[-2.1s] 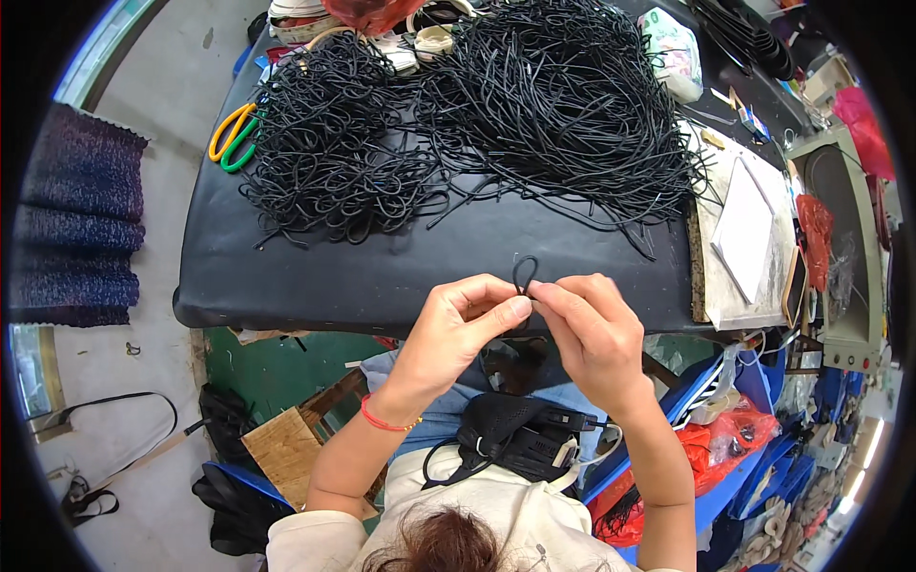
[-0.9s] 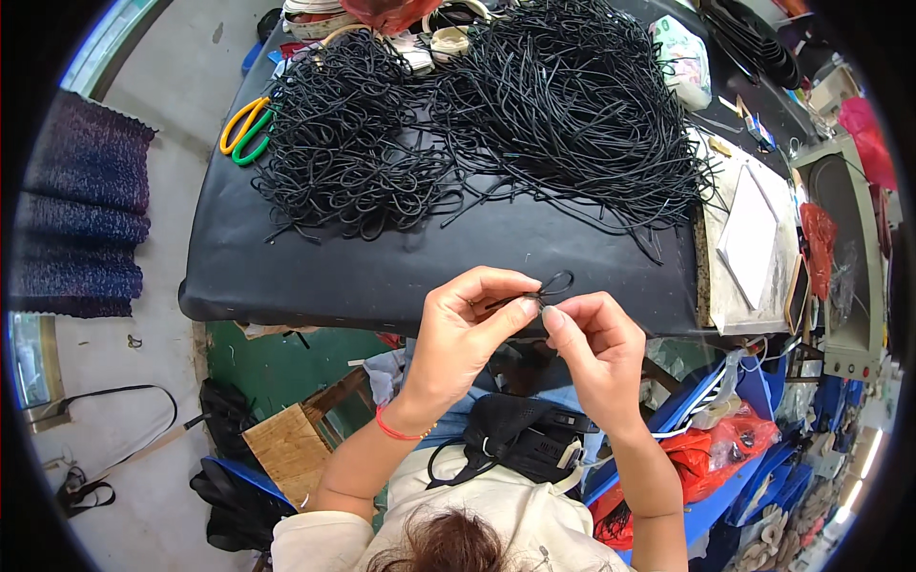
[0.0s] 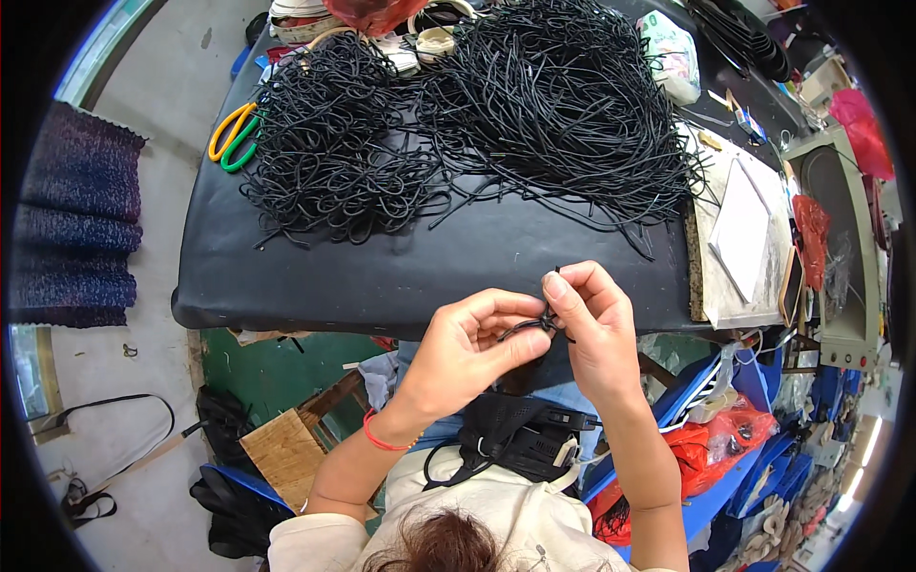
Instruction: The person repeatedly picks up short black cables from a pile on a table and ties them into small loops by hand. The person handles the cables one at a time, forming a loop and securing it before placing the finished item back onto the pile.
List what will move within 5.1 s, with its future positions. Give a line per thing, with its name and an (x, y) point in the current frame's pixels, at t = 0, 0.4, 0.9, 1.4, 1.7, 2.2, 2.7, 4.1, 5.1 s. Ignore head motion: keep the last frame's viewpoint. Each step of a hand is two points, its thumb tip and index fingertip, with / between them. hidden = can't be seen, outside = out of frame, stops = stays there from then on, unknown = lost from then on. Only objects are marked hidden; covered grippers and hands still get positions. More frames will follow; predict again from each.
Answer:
short black cable: (547, 320) (541, 320) (539, 316) (540, 315) (537, 297) (544, 315) (536, 315) (552, 322) (513, 289)
left hand: (540, 343)/(537, 303) (541, 335)/(543, 336) (532, 334)/(540, 325) (531, 325)/(537, 324) (532, 307)/(543, 284) (541, 319)/(558, 325) (531, 316)/(553, 315) (554, 330)/(556, 333) (497, 279)/(497, 279)
right hand: (553, 282)/(553, 286) (547, 293)/(547, 312) (552, 285)/(547, 302) (554, 325)/(546, 319) (549, 320)/(539, 315) (554, 297)/(548, 301) (576, 275)/(559, 286) (564, 307)/(566, 323) (567, 282)/(564, 274)

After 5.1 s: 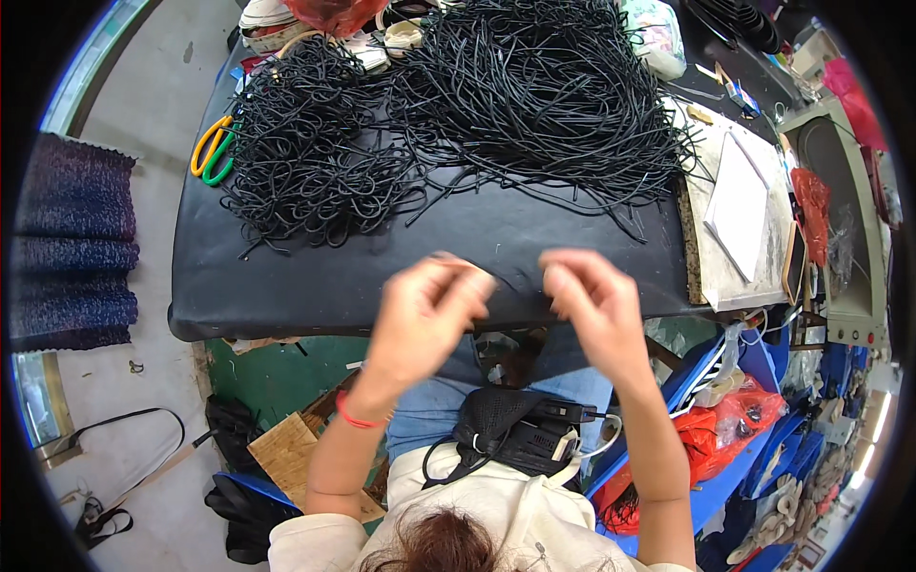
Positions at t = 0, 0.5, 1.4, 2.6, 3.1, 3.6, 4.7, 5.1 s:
short black cable: hidden hidden (479, 261) (509, 280) (517, 286) (523, 316) (543, 319) (547, 328)
left hand: (477, 273)/(479, 273) (455, 247)/(459, 210) (465, 252)/(486, 248) (494, 291)/(507, 271) (502, 297)/(501, 274) (519, 331)/(511, 303) (534, 341)/(533, 330) (542, 342)/(537, 332)
right hand: (553, 272)/(551, 263) (539, 241)/(544, 230) (535, 289)/(530, 267) (526, 331)/(505, 309) (523, 305)/(527, 303) (523, 300)/(527, 291) (546, 276)/(560, 314) (541, 286)/(550, 305)

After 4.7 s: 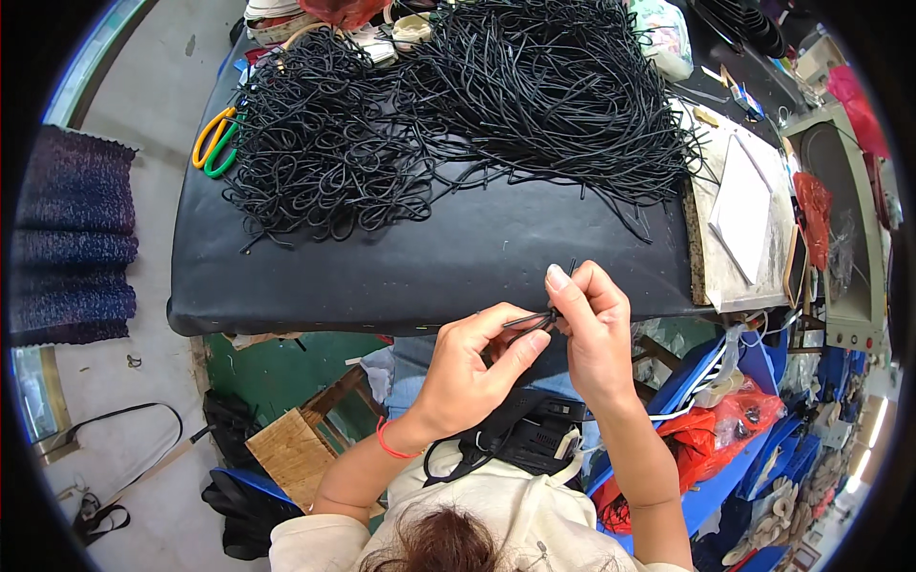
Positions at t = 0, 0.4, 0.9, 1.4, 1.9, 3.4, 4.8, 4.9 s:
short black cable: (550, 316) (554, 325) (542, 317) (554, 291) (555, 308) hidden hidden hidden
left hand: (540, 338)/(539, 327) (548, 339)/(544, 329) (543, 327)/(538, 336) (549, 305)/(547, 306) (544, 319)/(545, 321) (485, 247)/(490, 214) (480, 258)/(500, 262) (495, 270)/(513, 271)
right hand: (554, 273)/(567, 311) (548, 283)/(557, 302) (550, 291)/(559, 321) (585, 270)/(571, 297) (571, 270)/(557, 293) (571, 229)/(568, 217) (542, 286)/(542, 268) (535, 286)/(537, 269)

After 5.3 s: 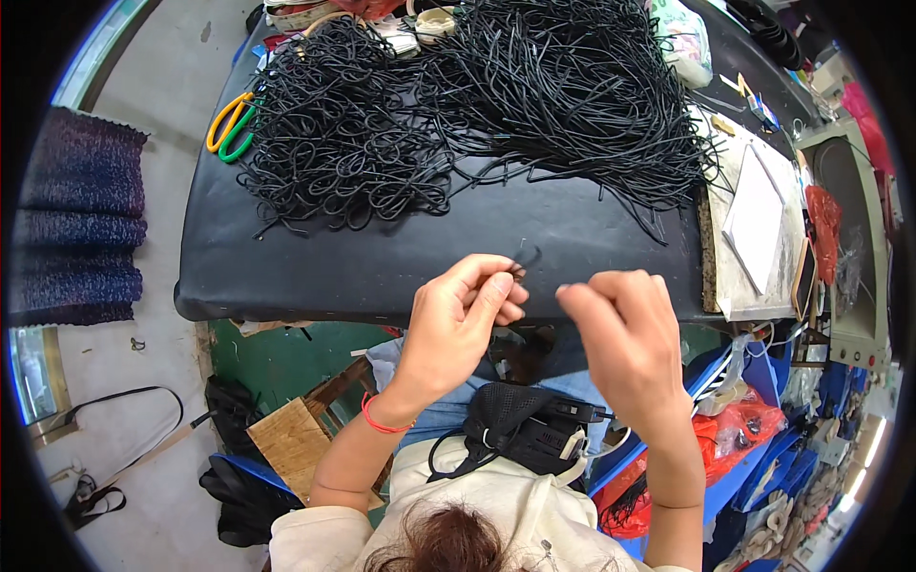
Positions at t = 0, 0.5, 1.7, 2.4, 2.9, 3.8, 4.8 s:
short black cable: (521, 269) (537, 280) (526, 304) (548, 307) (559, 307) (554, 297) (552, 298)
left hand: (511, 282)/(521, 275) (518, 288)/(532, 267) (531, 321)/(515, 260) (544, 324)/(544, 316) (550, 330)/(552, 317) (550, 316)/(549, 310) (552, 293)/(566, 299)
right hand: (580, 312)/(576, 289) (553, 307)/(549, 289) (544, 284)/(555, 271) (562, 276)/(561, 301) (572, 266)/(569, 299) (570, 278)/(569, 293) (587, 273)/(572, 272)

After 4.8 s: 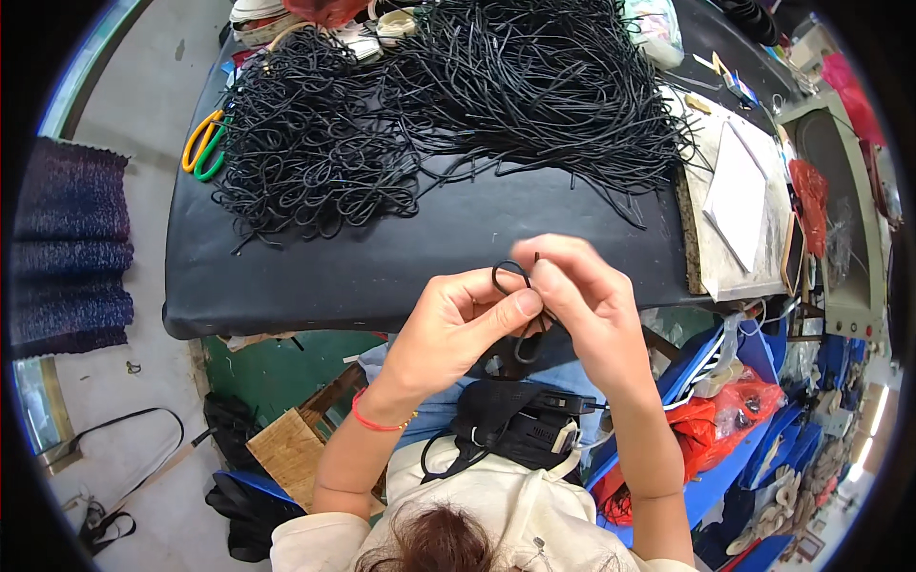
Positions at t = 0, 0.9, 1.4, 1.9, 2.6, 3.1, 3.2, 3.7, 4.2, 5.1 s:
short black cable: (530, 293) (520, 266) hidden hidden hidden hidden hidden hidden hidden hidden
short black cable: hidden hidden hidden (513, 258) (489, 247) (495, 263) (500, 265) (517, 274) (512, 273) (537, 302)
left hand: (529, 288)/(544, 294) (502, 270)/(515, 263) (376, 186)/(346, 175) (496, 266)/(498, 241) (491, 260)/(505, 253) (488, 265)/(502, 264) (496, 274)/(508, 274) (506, 292)/(520, 268) (496, 277)/(508, 256) (521, 318)/(523, 302)
right hand: (564, 266)/(548, 265) (562, 260)/(533, 263) (585, 168)/(578, 148) (544, 265)/(533, 248) (526, 266)/(512, 239) (530, 272)/(530, 255) (523, 277)/(523, 259) (548, 254)/(547, 243) (525, 303)/(515, 291) (539, 260)/(532, 258)

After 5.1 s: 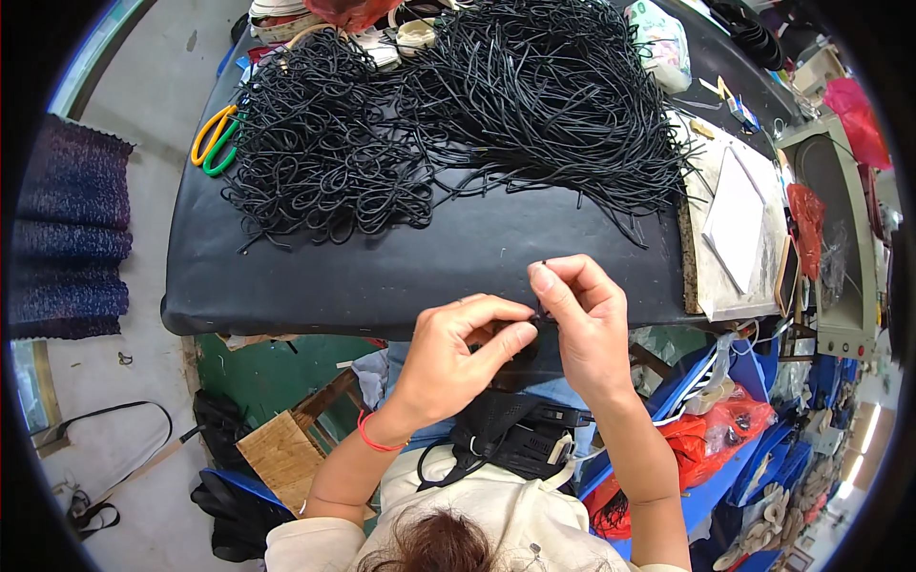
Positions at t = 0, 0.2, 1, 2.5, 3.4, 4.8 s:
short black cable: (540, 316) (531, 321) (541, 313) (533, 281) (542, 296) hidden
left hand: (523, 331)/(525, 316) (522, 332)/(520, 319) (524, 340)/(536, 322) (517, 287)/(526, 278) (530, 306)/(536, 294) (509, 277)/(520, 270)
right hand: (544, 276)/(536, 274) (539, 284)/(537, 296) (546, 277)/(549, 300) (564, 285)/(554, 277) (557, 278)/(549, 291) (541, 281)/(538, 263)

